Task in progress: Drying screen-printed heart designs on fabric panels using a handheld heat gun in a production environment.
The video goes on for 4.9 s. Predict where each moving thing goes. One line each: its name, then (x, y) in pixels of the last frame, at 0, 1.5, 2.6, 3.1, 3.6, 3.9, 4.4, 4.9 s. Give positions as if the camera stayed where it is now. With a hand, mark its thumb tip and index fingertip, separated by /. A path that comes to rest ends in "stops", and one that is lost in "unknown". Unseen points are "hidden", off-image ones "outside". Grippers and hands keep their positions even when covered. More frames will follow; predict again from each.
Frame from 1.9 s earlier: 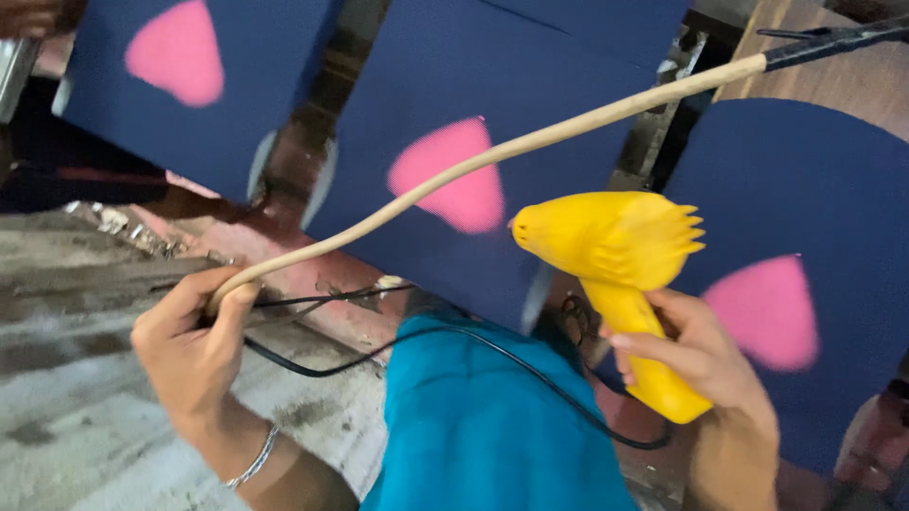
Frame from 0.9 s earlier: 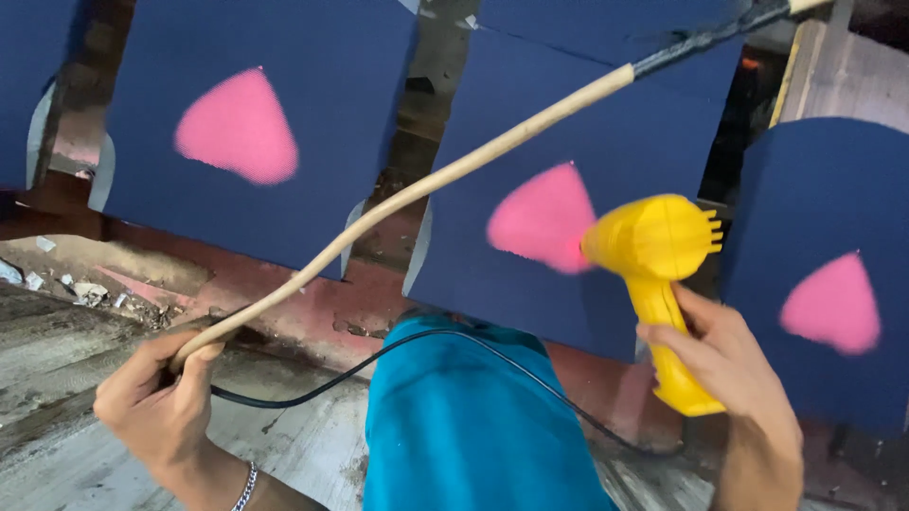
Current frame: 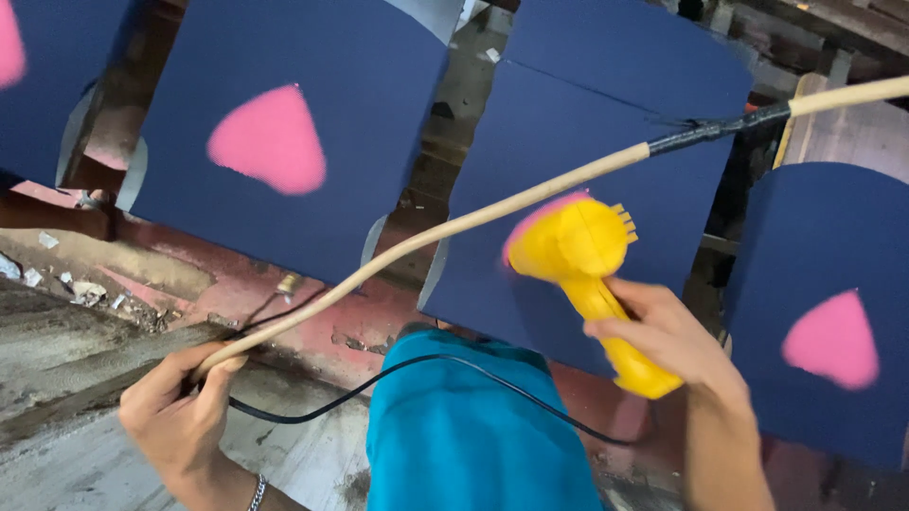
yellow heat gun: (582, 263) (682, 225) (486, 233) (272, 163) (242, 141) (208, 127) (156, 126) (136, 78)
beige power cable with black tape: (447, 229) (449, 219) (301, 187) (71, 77) outside outside outside outside
left hand: (234, 347)/(223, 344) (230, 339)/(219, 338) (27, 267)/(36, 263) outside outside outside outside outside
right hand: (591, 324)/(584, 312) (672, 299)/(664, 282) (483, 301)/(481, 289) (242, 225)/(268, 216) (201, 210)/(228, 200) (165, 193)/(200, 185) (126, 189)/(151, 191) (108, 150)/(138, 155)

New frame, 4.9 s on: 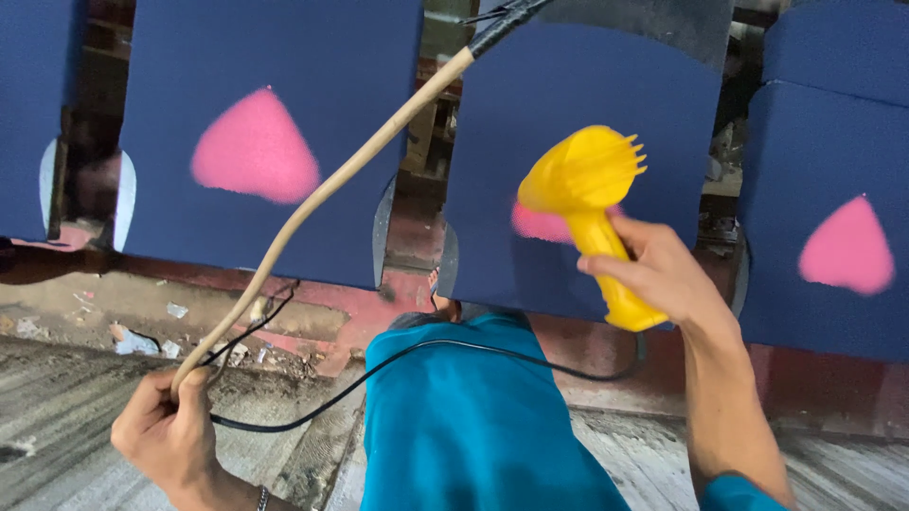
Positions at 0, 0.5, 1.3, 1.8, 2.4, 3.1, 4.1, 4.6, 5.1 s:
yellow heat gun: (588, 192) (613, 143) (626, 159) (641, 140) (677, 129) (521, 177) (233, 152) (206, 171) (146, 143)
beige power cable with black tape: (327, 189) (358, 170) (379, 145) (371, 151) (389, 111) (342, 124) (41, 111) (44, 118) (30, 132)
left hand: (198, 368)/(195, 381) (193, 349)/(192, 366) (218, 335)/(223, 350) (200, 340)/(201, 352) (226, 306)/(230, 323) (139, 294)/(139, 302) outside outside outside
right hand: (584, 267)/(590, 263) (602, 219)/(597, 208) (621, 225)/(616, 221) (630, 214)/(626, 206) (665, 206)/(656, 194) (527, 253)/(524, 236) (205, 228)/(233, 214) (182, 241)/(208, 225) (128, 222)/(155, 205)

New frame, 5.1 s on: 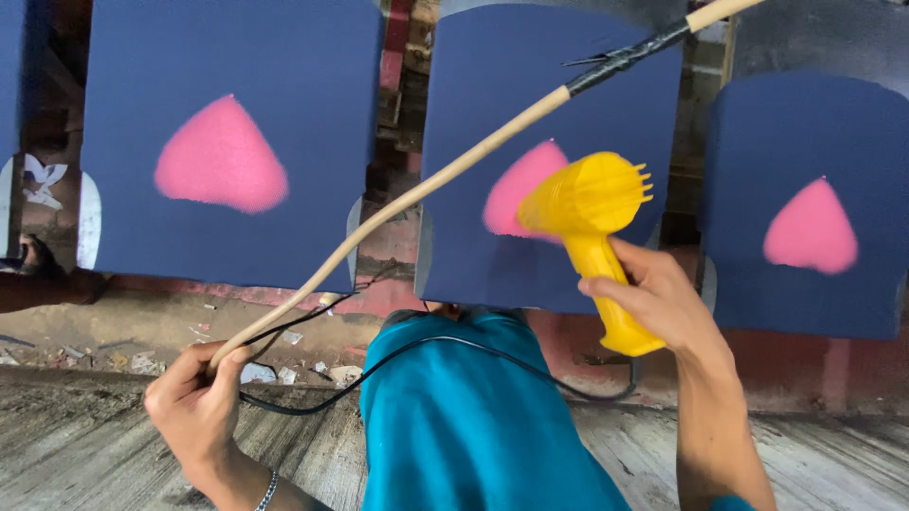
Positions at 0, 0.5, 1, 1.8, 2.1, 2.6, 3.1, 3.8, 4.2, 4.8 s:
yellow heat gun: (589, 217) (576, 218) (543, 214) (610, 171) (649, 217) (590, 143) (656, 168) (646, 232) (481, 210) (198, 204)
beige power cable with black tape: (405, 202) (401, 201) (406, 208) (397, 202) (402, 199) (404, 209) (411, 182) (385, 181) (338, 195) outside
left hand: (243, 348)/(235, 356) (230, 359)/(217, 357) (235, 359)/(225, 356) (234, 357)/(223, 357) (241, 352)/(230, 352) (234, 368)/(225, 369) (251, 336)/(241, 344) (220, 328)/(210, 338) (89, 327)/(84, 340) outside
right hand: (586, 289)/(579, 270) (575, 282)/(578, 276) (553, 277)/(556, 272) (607, 244)/(601, 233) (646, 281)/(637, 266) (597, 207)/(586, 195) (659, 233)/(651, 224) (654, 298)/(645, 290) (482, 280)/(477, 255) (184, 276)/(206, 249)

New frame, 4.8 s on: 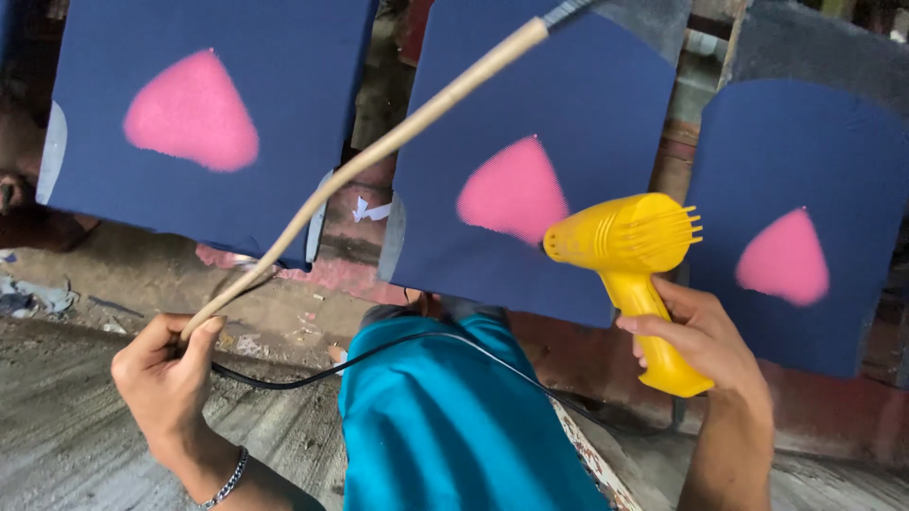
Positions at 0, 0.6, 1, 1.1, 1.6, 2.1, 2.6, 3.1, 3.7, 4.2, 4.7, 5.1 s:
yellow heat gun: (629, 255) (619, 238) (582, 236) (565, 222) (554, 203) (514, 203) (518, 153) (569, 145) (591, 168) (627, 187) (582, 125) (584, 122)
beige power cable with black tape: (362, 160) (326, 159) (340, 170) (348, 166) (344, 174) (354, 176) (358, 183) (350, 181) (329, 173) (333, 163) (359, 178) (253, 148)
left hand: (216, 315)/(203, 341) (150, 306)/(138, 327) (153, 307)/(144, 328) (154, 308)/(145, 328) (157, 319)/(142, 334) (151, 326)/(137, 343) (154, 325)/(146, 340) (154, 327)/(141, 338) (143, 315)/(133, 327) (156, 297)/(146, 313) (143, 327)/(129, 343) (84, 279)/(70, 299)
right hand: (624, 322)/(616, 294) (598, 307)/(597, 281) (576, 303)/(570, 274) (559, 294)/(555, 271) (548, 276)/(542, 251) (519, 268)/(518, 257) (515, 230)/(505, 202) (557, 222)/(548, 199) (577, 241)/(572, 222) (610, 256)/(605, 234) (576, 197)/(577, 180) (599, 192)/(582, 167)

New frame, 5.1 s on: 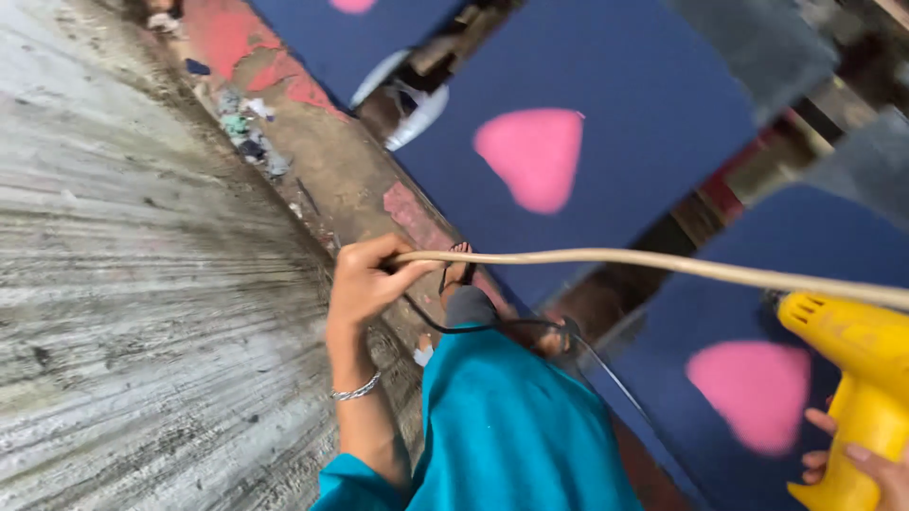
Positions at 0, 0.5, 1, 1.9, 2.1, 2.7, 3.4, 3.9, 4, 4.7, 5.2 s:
yellow heat gun: (869, 372) (525, 151) (484, 107) (494, 112) (514, 98) (535, 168) (596, 79) (584, 88) (546, 74) outside outside
beige power cable with black tape: (625, 255) (454, 131) (419, 65) (414, 105) (420, 95) (435, 102) (431, 108) (433, 89) (415, 56) outside outside
left hand: (439, 263)/(418, 268) (286, 97)/(273, 100) (249, 56)/(224, 54) (245, 55)/(233, 54) (251, 55)/(237, 52) (256, 50)/(241, 44) (256, 46)/(250, 47) (260, 42)/(239, 36) (250, 15)/(219, 12) outside outside
right hand: (844, 446)/(830, 404) (490, 209)/(500, 206) (435, 147)/(476, 133) (450, 152)/(472, 140) (460, 145)/(483, 134) (484, 203)/(515, 194) (549, 129)/(553, 136) (540, 138)/(547, 140) (511, 121)/(508, 135) outside outside

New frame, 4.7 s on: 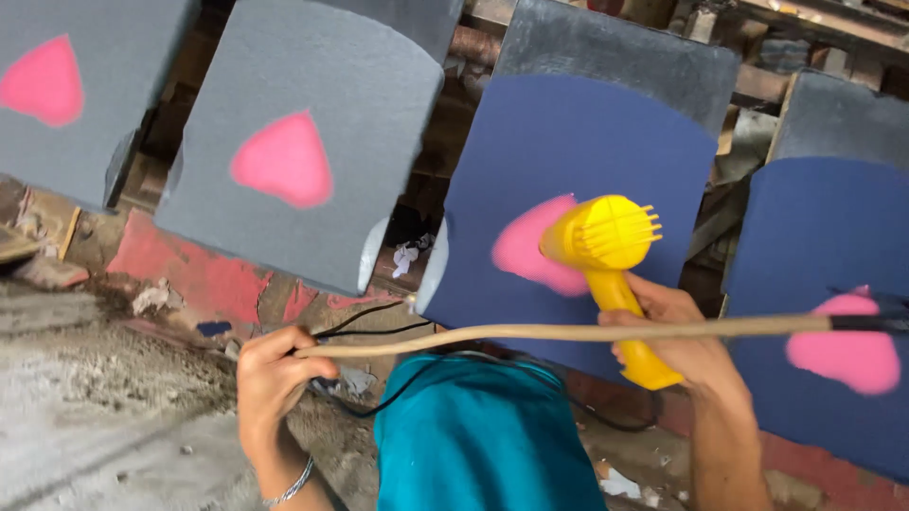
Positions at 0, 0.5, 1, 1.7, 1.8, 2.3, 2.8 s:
yellow heat gun: (604, 255) (547, 264) (567, 223) (594, 217) (613, 208) (604, 276) (629, 307)
beige power cable with black tape: (554, 332) (472, 281) (482, 250) (474, 272) (480, 255) (482, 260) (480, 246)
left hand: (342, 369)/(318, 370) (276, 308)/(249, 310) (270, 286)/(239, 295) (267, 295)/(241, 302) (268, 292)/(243, 299) (270, 286)/(240, 291) (270, 282)/(249, 290)
right hand: (601, 323)/(591, 283) (546, 322)/(540, 303) (551, 287)/(552, 262) (594, 274)/(587, 261) (592, 269)/(587, 271) (577, 336)/(577, 309) (606, 364)/(611, 330)

